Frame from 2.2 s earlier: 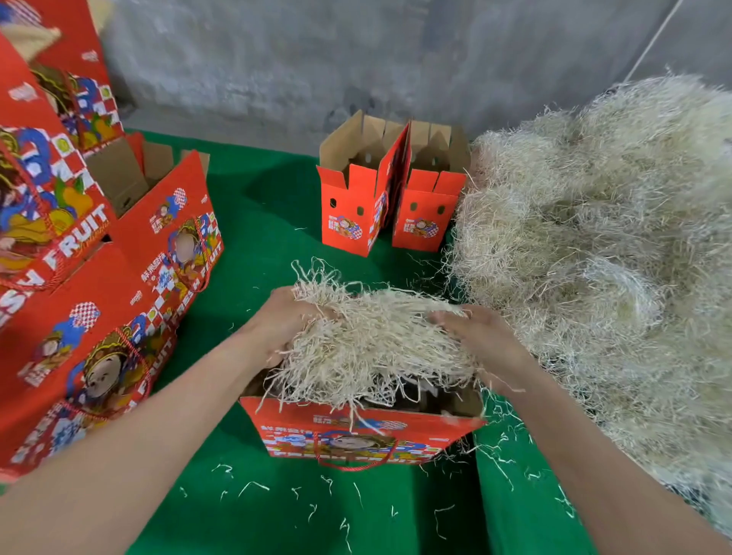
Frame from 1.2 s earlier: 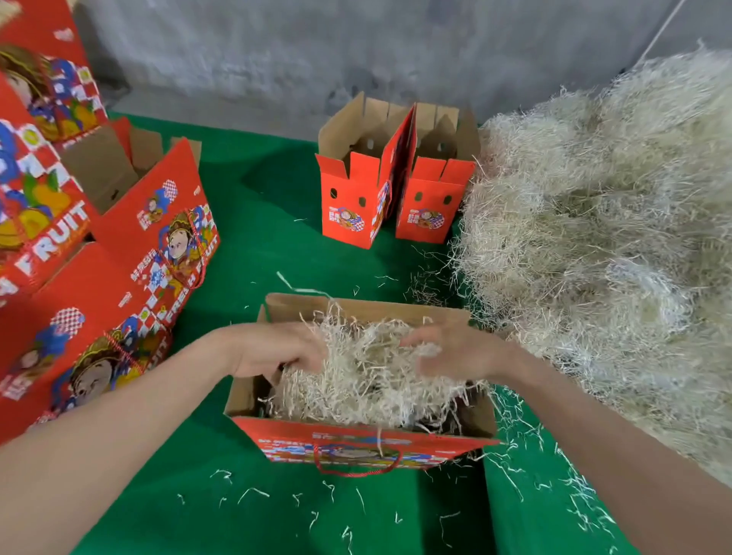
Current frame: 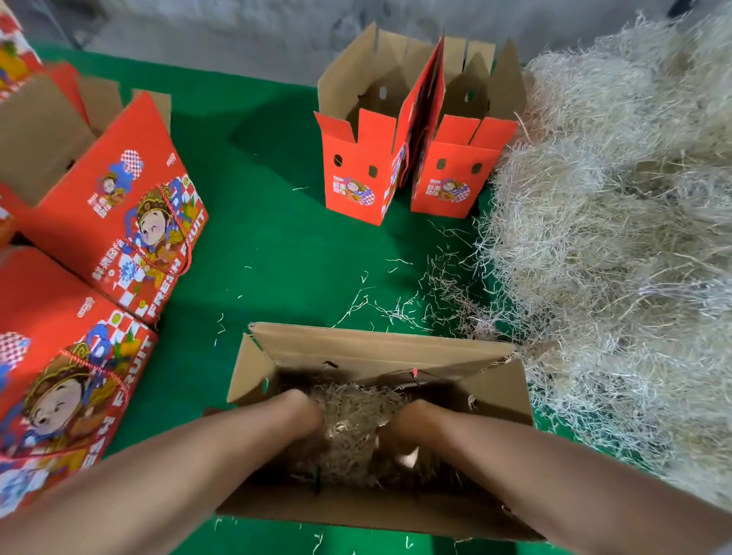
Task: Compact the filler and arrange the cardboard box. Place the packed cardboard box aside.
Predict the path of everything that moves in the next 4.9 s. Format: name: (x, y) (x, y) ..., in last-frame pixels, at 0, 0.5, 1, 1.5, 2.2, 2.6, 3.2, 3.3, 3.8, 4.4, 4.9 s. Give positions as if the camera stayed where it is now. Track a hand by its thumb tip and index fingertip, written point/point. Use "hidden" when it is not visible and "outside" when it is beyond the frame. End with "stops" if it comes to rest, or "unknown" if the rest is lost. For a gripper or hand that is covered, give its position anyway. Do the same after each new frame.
red cardboard fruit box: (372, 429) (372, 429) (372, 429) (372, 429) (372, 429) (377, 422) (344, 343) (337, 345) (293, 295) (251, 161) (313, 127)
bunch of shredded paper filler: (352, 433) (352, 432) (370, 431) (363, 431) (360, 431) (371, 437) (334, 359) (334, 360) (270, 289) (245, 141) (311, 104)
left hand: (297, 452)/(309, 436) (277, 469)/(282, 447) (301, 437)/(325, 417) (305, 434)/(328, 414) (308, 461)/(301, 465) (341, 413)/(341, 411) (305, 326)/(292, 284) (325, 346)/(289, 289) (234, 321)/(219, 280) (197, 142)/(185, 125) (270, 95)/(282, 108)
right hand: (399, 450)/(391, 445) (417, 452)/(404, 427) (425, 467)/(425, 457) (432, 452)/(414, 424) (415, 435)/(394, 435) (456, 344)/(442, 312) (416, 309)/(416, 314) (402, 339)/(398, 288) (349, 265)/(342, 218) (293, 178)/(284, 165) (336, 129)/(340, 124)

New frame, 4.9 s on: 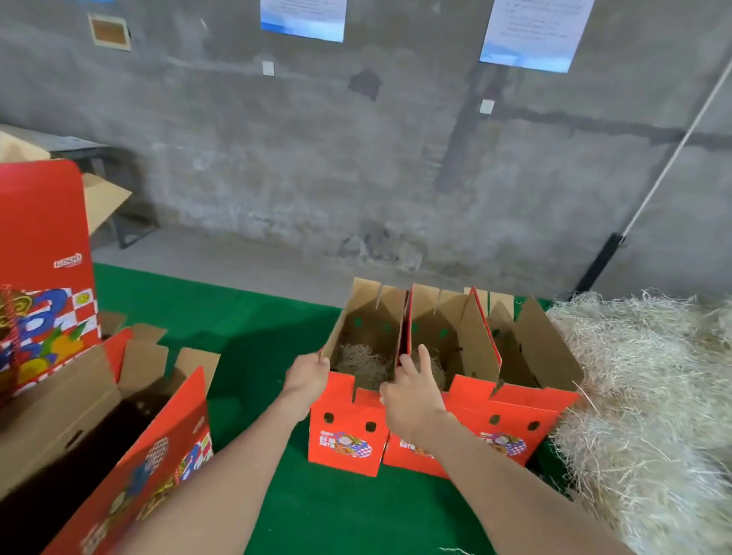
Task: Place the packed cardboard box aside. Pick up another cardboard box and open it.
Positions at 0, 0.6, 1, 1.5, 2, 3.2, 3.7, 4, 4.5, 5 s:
red cardboard fruit box: (358, 380) (372, 372) stops
bunch of shredded paper filler: (361, 364) (376, 353) (361, 355) hidden hidden hidden hidden hidden hidden hidden
red cardboard fruit box: (40, 280) (40, 280) (40, 280) hidden hidden outside outside outside outside outside
left hand: (321, 356)/(330, 365) (349, 386)/(342, 337) (295, 395)/(265, 357) unknown
right hand: (390, 396)/(391, 385) (421, 392)/(416, 341) (366, 415)/(355, 377) outside unknown

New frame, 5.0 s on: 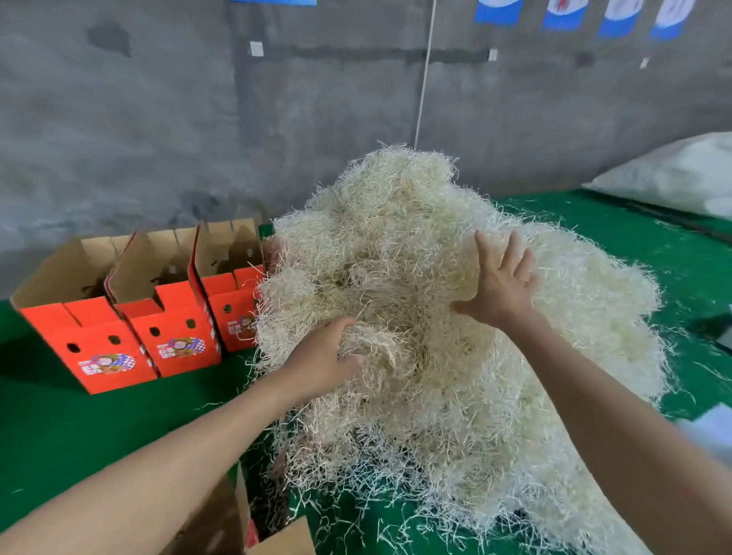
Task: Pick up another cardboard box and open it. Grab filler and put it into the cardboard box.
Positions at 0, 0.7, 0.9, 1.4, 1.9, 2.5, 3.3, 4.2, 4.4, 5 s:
bunch of shredded paper filler: (372, 349) (368, 249) (365, 259) (337, 253) (322, 250) (353, 221) (355, 242) (355, 185) (291, 172) (175, 256)
left hand: (365, 355)/(357, 311) (389, 272)/(373, 251) (380, 260)/(353, 246) (335, 248)/(337, 231) (302, 219)/(300, 217) (366, 245)/(368, 258) (354, 249)/(357, 245) (340, 221)/(337, 190) (285, 192)/(275, 173) (167, 292)/(164, 276)
right hand: (449, 307)/(478, 232) (405, 263)/(404, 218) (429, 260)/(425, 200) (419, 265)/(415, 188) (439, 302)/(443, 212) (368, 235)/(364, 221) (429, 276)/(422, 253) (380, 248)/(409, 183) (389, 305)/(378, 299) (240, 290)/(212, 166)

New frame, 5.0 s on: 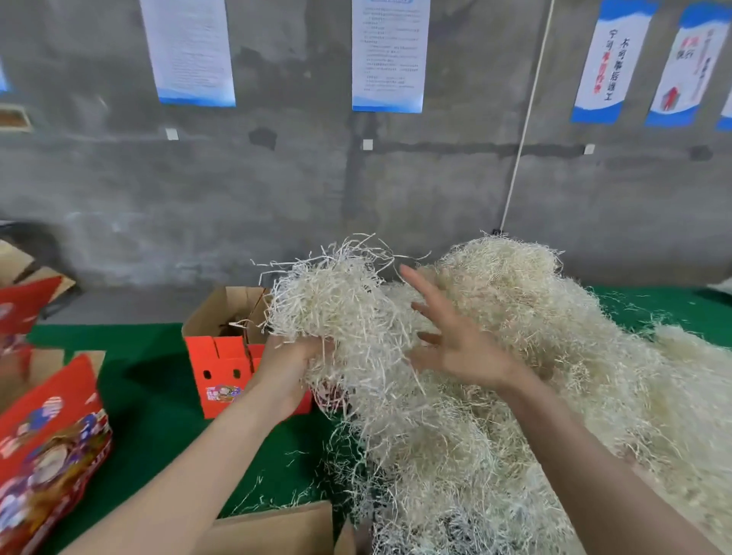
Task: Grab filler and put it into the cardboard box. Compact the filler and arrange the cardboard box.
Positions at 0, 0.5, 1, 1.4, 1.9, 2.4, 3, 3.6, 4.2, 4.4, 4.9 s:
bunch of shredded paper filler: (343, 320) (222, 462) outside outside outside outside outside outside outside outside outside
left hand: (334, 348)/(331, 334) (143, 464)/(157, 416) outside/(199, 530) outside/(153, 553) (168, 530)/(167, 519) outside/(133, 532) outside outside/(187, 515) outside/(211, 549) outside outside
right hand: (397, 357)/(395, 261) (292, 444)/(296, 435) (205, 543)/(204, 539) outside/(260, 526) outside/(211, 522) (296, 512)/(291, 500) (299, 512)/(307, 491) outside outside/(213, 522) outside/(212, 525) outside/(218, 551)

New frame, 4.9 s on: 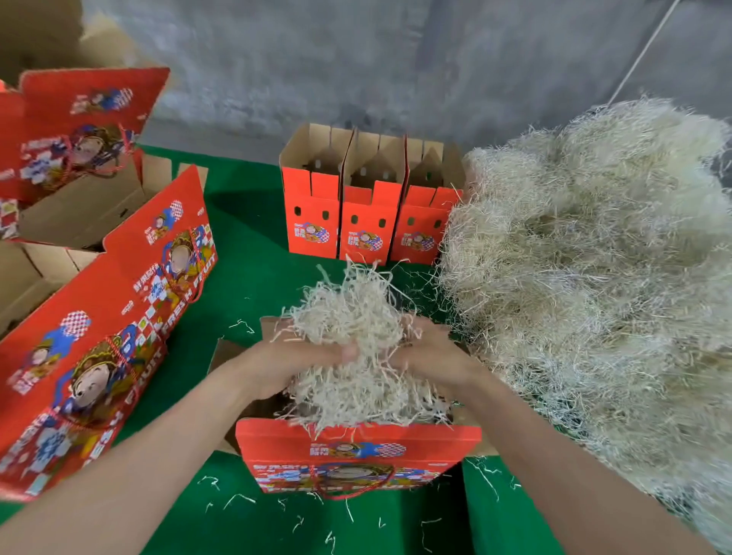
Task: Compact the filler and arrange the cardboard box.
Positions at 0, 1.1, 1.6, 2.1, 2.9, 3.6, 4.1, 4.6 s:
bunch of shredded paper filler: (355, 352) (342, 374) (340, 388) (355, 402) (347, 434) (349, 445) (344, 439) (341, 445)
left hand: (365, 360)/(356, 356) (306, 373)/(301, 351) (329, 402)/(328, 397) (343, 405)/(320, 403) (312, 438)/(321, 440) (288, 456)/(301, 442) (285, 430)/(293, 429) (281, 457)/(282, 454)
right hand: (375, 368)/(378, 339) (394, 369)/(397, 335) (366, 401)/(365, 381) (386, 396)/(393, 401) (382, 448)/(369, 441) (401, 465)/(391, 456) (354, 418)/(344, 420) (362, 437)/(342, 427)

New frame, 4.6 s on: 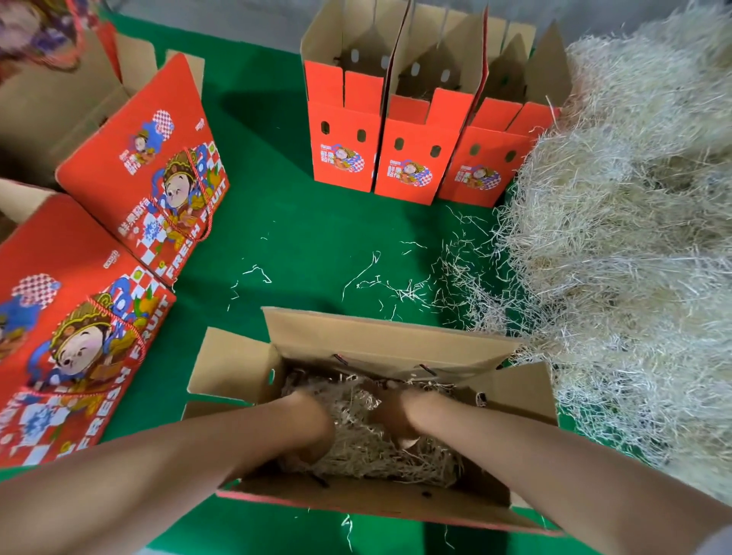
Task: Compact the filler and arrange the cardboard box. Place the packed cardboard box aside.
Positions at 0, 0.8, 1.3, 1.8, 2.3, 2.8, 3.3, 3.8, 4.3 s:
red cardboard fruit box: (377, 421) (377, 421) (377, 421) (377, 421) (389, 433) (356, 340) (328, 298) (239, 170) (234, 116)
bunch of shredded paper filler: (364, 433) (370, 431) (364, 424) (363, 430) (403, 445) (354, 348) (321, 304) (236, 168) (225, 85)
left hand: (296, 445)/(298, 435) (334, 398)/(345, 394) (294, 450)/(289, 442) (328, 412)/(330, 402) (353, 440)/(314, 463) (325, 332)/(306, 269) (294, 323)/(279, 276) (202, 180)/(192, 150) (119, 121)/(126, 126)
right hand: (388, 426)/(366, 407) (428, 421)/(418, 412) (442, 447)/(426, 425) (430, 425)/(417, 421) (451, 327)/(459, 330) (405, 347)/(412, 280) (380, 296)/(381, 261) (226, 191)/(271, 128) (243, 103)/(233, 101)

